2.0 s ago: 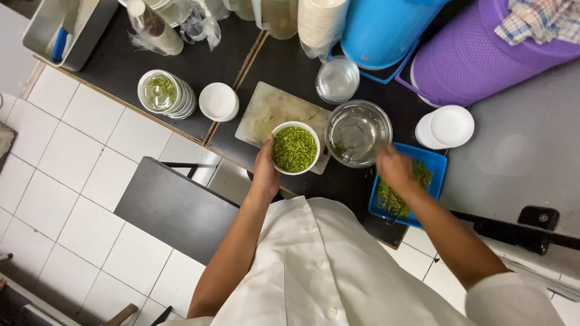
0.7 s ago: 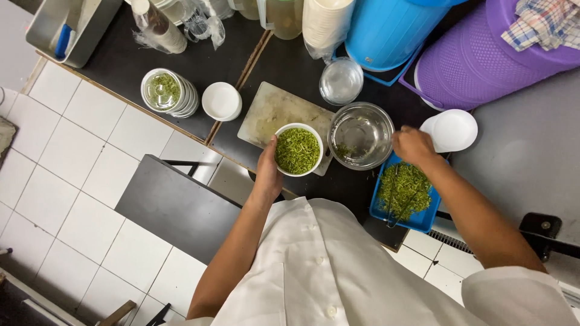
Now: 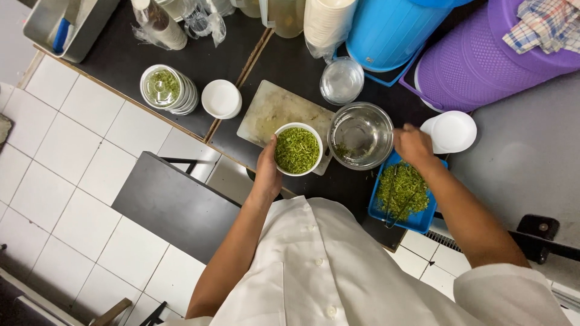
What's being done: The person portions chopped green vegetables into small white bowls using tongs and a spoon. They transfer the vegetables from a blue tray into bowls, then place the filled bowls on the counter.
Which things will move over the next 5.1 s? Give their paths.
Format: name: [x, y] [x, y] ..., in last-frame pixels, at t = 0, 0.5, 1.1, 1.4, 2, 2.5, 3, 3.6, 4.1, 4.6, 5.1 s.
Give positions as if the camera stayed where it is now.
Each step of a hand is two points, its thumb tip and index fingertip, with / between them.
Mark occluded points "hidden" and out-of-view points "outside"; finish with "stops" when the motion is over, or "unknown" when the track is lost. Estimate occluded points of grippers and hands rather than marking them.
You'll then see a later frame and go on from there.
clear plastic spoon: [379, 141] [375, 147] [363, 153] [354, 156] [345, 154] [343, 156] [342, 153] [362, 155] [364, 158] [347, 156] [347, 154]
right hand: [392, 137]/[400, 138] [389, 147]/[391, 149] [380, 154]/[378, 149] [361, 151]/[361, 146] [348, 153]/[348, 157] [345, 161]/[345, 161] [345, 156]/[345, 158] [379, 158]/[371, 154] [382, 164]/[378, 159] [355, 165]/[354, 163] [357, 165]/[355, 161]

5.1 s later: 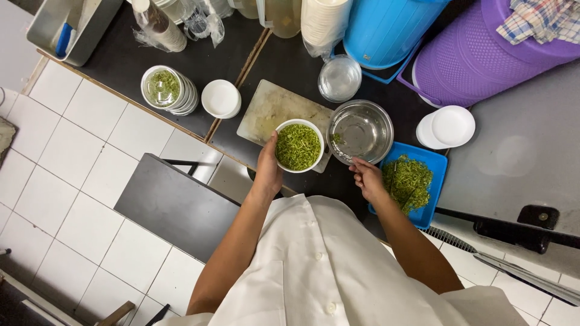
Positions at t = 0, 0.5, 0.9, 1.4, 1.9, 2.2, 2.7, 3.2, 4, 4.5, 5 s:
white bowl of chopped greens: [298, 146] [305, 137] [306, 137] [308, 138] [300, 138] stops
clear plastic spoon: [346, 151] [357, 138] [338, 143] [331, 147] [365, 135] [353, 152] [340, 149] [345, 153] [343, 151] [346, 153] [341, 151]
right hand: [356, 162]/[355, 159] [375, 157]/[370, 147] [362, 157]/[350, 145] [356, 159]/[343, 149] [387, 151]/[380, 139] [365, 167]/[361, 159] [346, 157]/[344, 150] [356, 159]/[357, 151] [352, 158]/[351, 153] [360, 164]/[355, 159] [353, 156]/[351, 152]

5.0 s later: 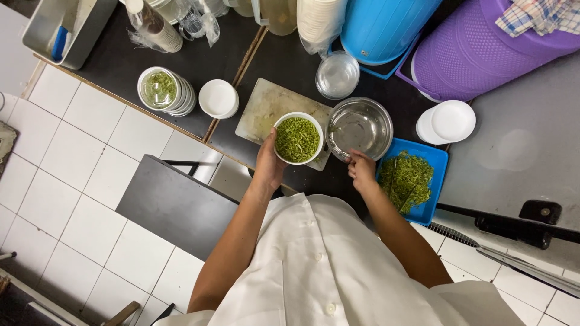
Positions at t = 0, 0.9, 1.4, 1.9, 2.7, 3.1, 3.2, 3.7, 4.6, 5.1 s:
clear plastic spoon: [341, 149] [341, 149] [341, 148] [352, 134] [317, 149] [312, 148] [314, 148] [319, 143] [320, 140] [309, 142]
right hand: [353, 154]/[350, 150] [352, 156]/[350, 150] [353, 156]/[352, 151] [370, 153]/[365, 144] [345, 162]/[329, 153] [343, 161]/[328, 154] [341, 158]/[326, 152] [344, 155]/[331, 146] [343, 148]/[333, 140] [328, 150]/[320, 142]

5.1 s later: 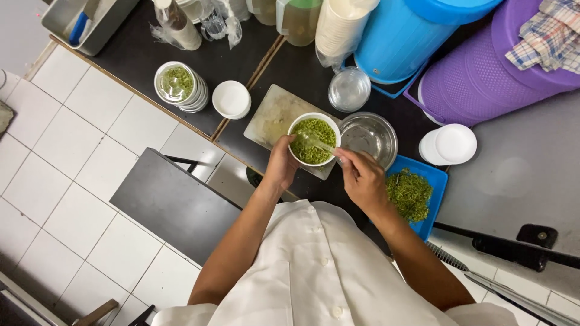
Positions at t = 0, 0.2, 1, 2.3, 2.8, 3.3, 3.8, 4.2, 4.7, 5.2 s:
clear plastic spoon: [324, 146] [331, 141] [327, 143] [339, 142] [328, 149] [333, 150] [336, 147] [325, 154] [344, 150] [339, 145]
left hand: [296, 131]/[294, 131] [297, 132]/[292, 132] [297, 116]/[291, 119] [295, 121]/[291, 127] [297, 124]/[295, 121] [295, 124]/[291, 122] [295, 125]/[294, 123] [297, 124]/[298, 123] [287, 121]/[287, 123] [288, 121]/[285, 123]
right hand: [341, 155]/[335, 146] [347, 150]/[339, 141] [343, 153]/[336, 143] [355, 159]/[349, 148] [344, 162]/[338, 152] [351, 165]/[342, 155] [350, 156]/[342, 145] [340, 162]/[332, 151] [368, 170]/[364, 156] [358, 167]/[350, 154]

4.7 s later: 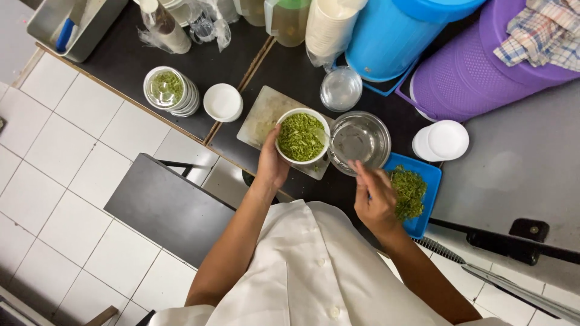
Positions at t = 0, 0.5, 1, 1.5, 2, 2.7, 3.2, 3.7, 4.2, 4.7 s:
white bowl of chopped greens: [303, 136] [303, 136] [303, 137] [302, 135] [302, 132] [290, 133] [276, 142] [266, 144] [253, 143] [253, 134]
clear plastic spoon: [336, 154] [331, 148] [320, 151] [320, 148] [326, 151] [365, 144] [363, 154] hidden hidden hidden
clear round plastic lid: [342, 89] [342, 89] [342, 89] [342, 89] [342, 89] [342, 89] [342, 89] [342, 89] [336, 82] [316, 78]
left hand: [280, 125]/[280, 126] [280, 125]/[278, 126] [280, 125]/[278, 125] [281, 122]/[280, 122] [278, 124]/[286, 124] [265, 121]/[267, 125] [249, 127]/[252, 135] [240, 132]/[248, 137] [227, 133]/[238, 139] [225, 120]/[237, 124]
right hand: [360, 173]/[356, 159] [351, 169]/[342, 157] [343, 169]/[336, 156] [342, 161]/[335, 152] [346, 170]/[342, 157] [382, 162]/[378, 149] [372, 166]/[368, 165] [327, 117]/[332, 109] [330, 103]/[333, 101] [347, 72]/[347, 70]

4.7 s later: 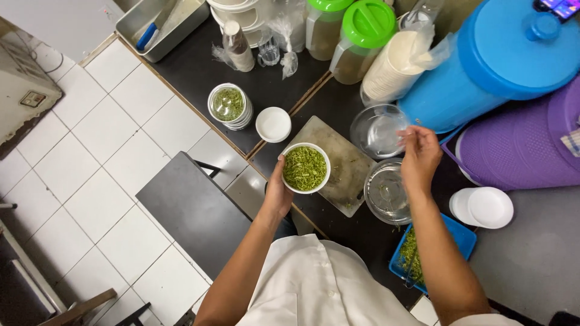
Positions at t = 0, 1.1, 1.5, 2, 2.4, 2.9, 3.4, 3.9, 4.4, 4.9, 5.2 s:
white bowl of chopped greens: [304, 168] [322, 187] [319, 185] [302, 181] [282, 160] [274, 112] [277, 94] [273, 89] stops
clear round plastic lid: [380, 131] [322, 190] [318, 187] [301, 182] [279, 158] [271, 109] [275, 91] stops
left hand: [283, 151]/[289, 154] [307, 165]/[305, 165] [293, 169]/[304, 181] [279, 171]/[289, 175] [260, 155]/[272, 161] [240, 147]/[240, 160] [227, 146]/[233, 151] [243, 143]/[248, 148] stops
right hand: [408, 130]/[409, 128] [341, 164]/[333, 158] [337, 170]/[332, 166] [323, 180]/[319, 179] [294, 167]/[292, 165] [285, 116]/[283, 122] [285, 98]/[288, 106] [254, 132]/[274, 104] [257, 134]/[278, 108] [257, 134]/[276, 108] [263, 127]/[269, 118]

